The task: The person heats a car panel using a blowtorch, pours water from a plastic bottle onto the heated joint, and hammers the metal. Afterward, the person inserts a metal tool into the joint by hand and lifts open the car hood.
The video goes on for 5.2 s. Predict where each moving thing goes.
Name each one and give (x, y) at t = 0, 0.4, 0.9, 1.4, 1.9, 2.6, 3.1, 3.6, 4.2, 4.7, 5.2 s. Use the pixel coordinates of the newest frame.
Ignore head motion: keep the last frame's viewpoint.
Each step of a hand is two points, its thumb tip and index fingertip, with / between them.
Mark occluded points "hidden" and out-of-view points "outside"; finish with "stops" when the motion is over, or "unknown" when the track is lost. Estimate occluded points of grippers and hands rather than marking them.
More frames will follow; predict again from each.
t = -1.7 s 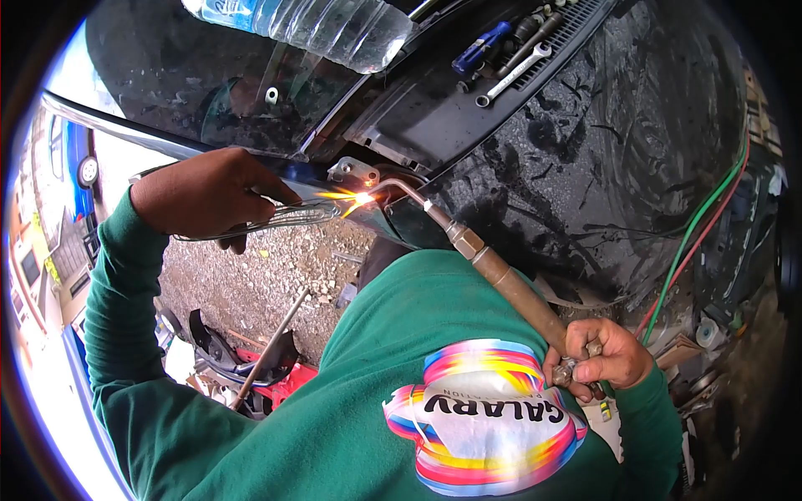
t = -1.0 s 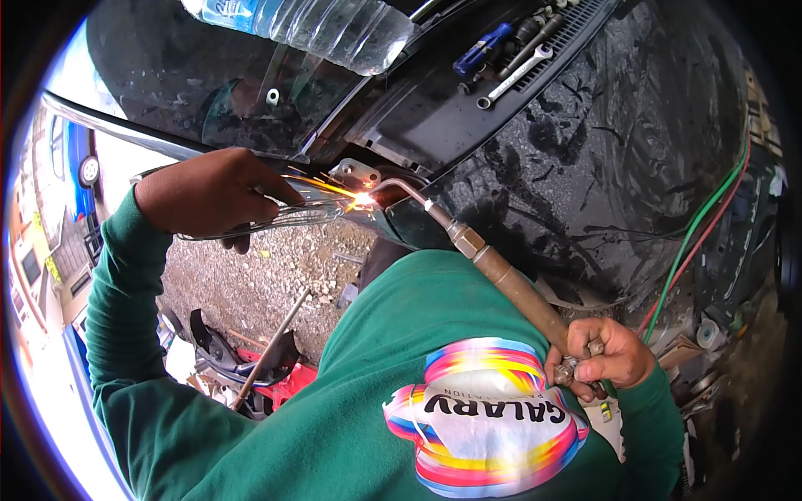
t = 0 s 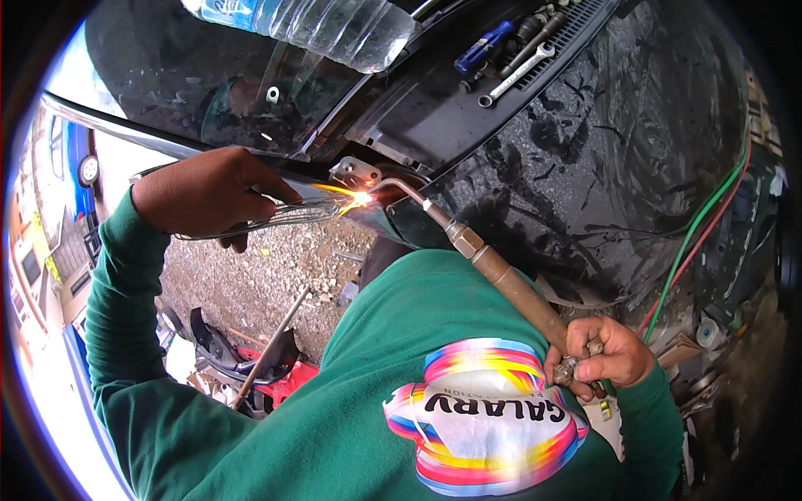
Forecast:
brass gas welding torch: (495, 269) (494, 269) (492, 267) (492, 267) (491, 267) (490, 267) (489, 266) (488, 265) (525, 262) (505, 268) (504, 269)
bundle of filler wire: (282, 215) (282, 215) (283, 215) (280, 209) (281, 216) (271, 211) (265, 210) (258, 212) (248, 229) (289, 234) (298, 216)
left hand: (264, 213)/(291, 201) (264, 215)/(294, 204) (264, 214)/(293, 202) (262, 212)/(293, 198) (263, 215)/(294, 201) (255, 211)/(283, 199) (247, 209)/(278, 193) (241, 215)/(268, 198) (200, 251)/(225, 225) (254, 247)/(269, 233) (260, 229)/(275, 223)
right hand: (577, 372)/(587, 366) (577, 371)/(586, 363) (578, 368)/(583, 362) (578, 370)/(584, 361) (577, 370)/(581, 361) (576, 368)/(580, 359) (576, 367)/(580, 361) (577, 370)/(582, 362) (606, 399)/(614, 382) (590, 392)/(594, 380) (588, 392)/(594, 381)

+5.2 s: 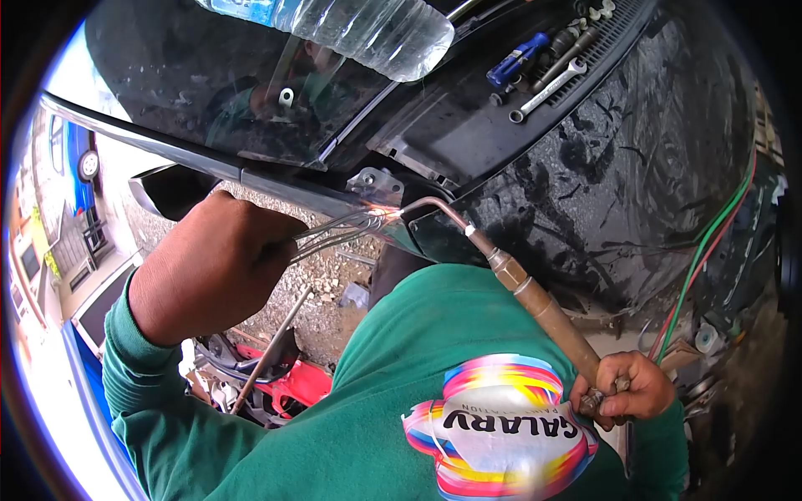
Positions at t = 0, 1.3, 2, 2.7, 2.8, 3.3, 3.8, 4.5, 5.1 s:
brass gas welding torch: (526, 289) (523, 291) (523, 290) (523, 288) (523, 289) (522, 290) (521, 291) (523, 288) (557, 288)
bundle of filler wire: (321, 237) (324, 236) (318, 233) (317, 232) (320, 235) (314, 230) (315, 234) (289, 222) (263, 235)
left hand: (279, 251)/(294, 244) (285, 246)/(289, 245) (285, 242)/(296, 232) (282, 235)/(285, 237) (280, 239)/(284, 240) (280, 237)/(288, 234) (279, 242)/(279, 241) (250, 238)/(262, 222) (213, 260)/(230, 234)
right hand: (602, 410)/(609, 400) (599, 408)/(605, 399) (599, 406)/(605, 395) (601, 404)/(606, 394) (600, 405)/(605, 395) (601, 404)/(604, 394) (601, 403)/(603, 394) (603, 401)/(604, 391) (600, 436)/(621, 416)

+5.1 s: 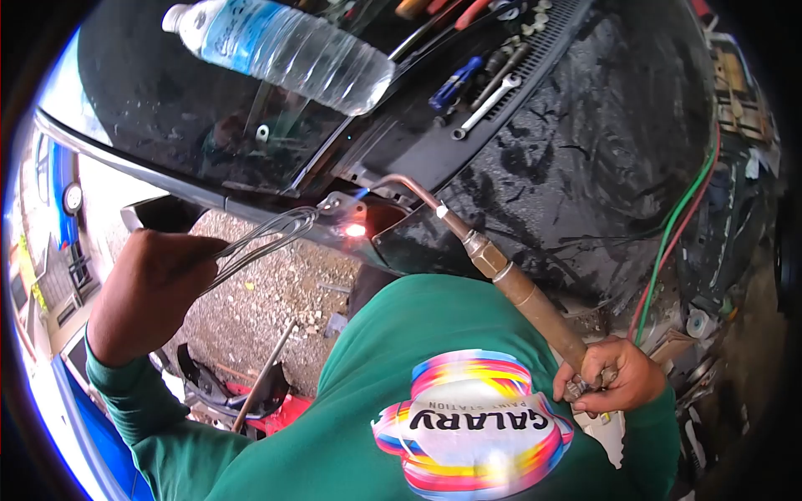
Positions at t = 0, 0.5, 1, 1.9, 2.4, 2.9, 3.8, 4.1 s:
brass gas welding torch: (508, 277) (736, 264) (628, 30) (580, 1) stops
bundle of filler wire: (248, 245) (247, 360) (257, 406) hidden hidden hidden hidden hidden
plastic water bottle with blue label: (283, 50) (283, 50) (283, 50) (241, 30) (393, 227) (426, 376) (400, 387) (377, 384)
left hand: (207, 266)/(221, 246) (214, 397)/(221, 369) (243, 434)/(245, 414) (34, 212)/(30, 195) (60, 133)/(55, 124) (57, 133)/(55, 122) (59, 133)/(58, 120) (61, 125)/(61, 114)
right hand: (577, 411)/(594, 389) (674, 353)/(677, 330) (593, 62)/(592, 50) (255, 88)/outside (399, 322)/(404, 225) (445, 452)/(413, 423) (420, 473)/(377, 431) (397, 467)/(358, 444)

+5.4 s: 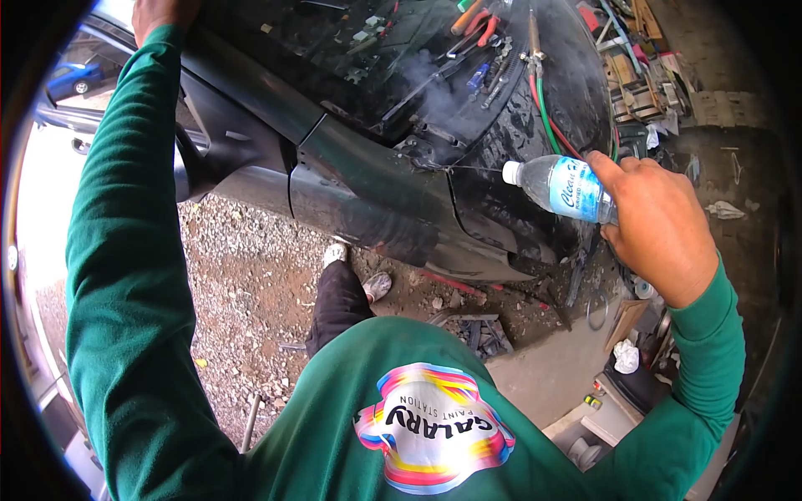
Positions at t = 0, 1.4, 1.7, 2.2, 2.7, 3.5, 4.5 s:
plastic water bottle with blue label: (566, 188) (556, 181) (560, 183) (588, 198) (556, 363) (557, 277) (610, 347)
right hand: (625, 222)/(602, 163) (618, 212)/(602, 163) (622, 221)/(600, 160) (624, 245)/(628, 195) (542, 367)/(562, 354) (539, 291)/(564, 261) (634, 358)/(634, 369)

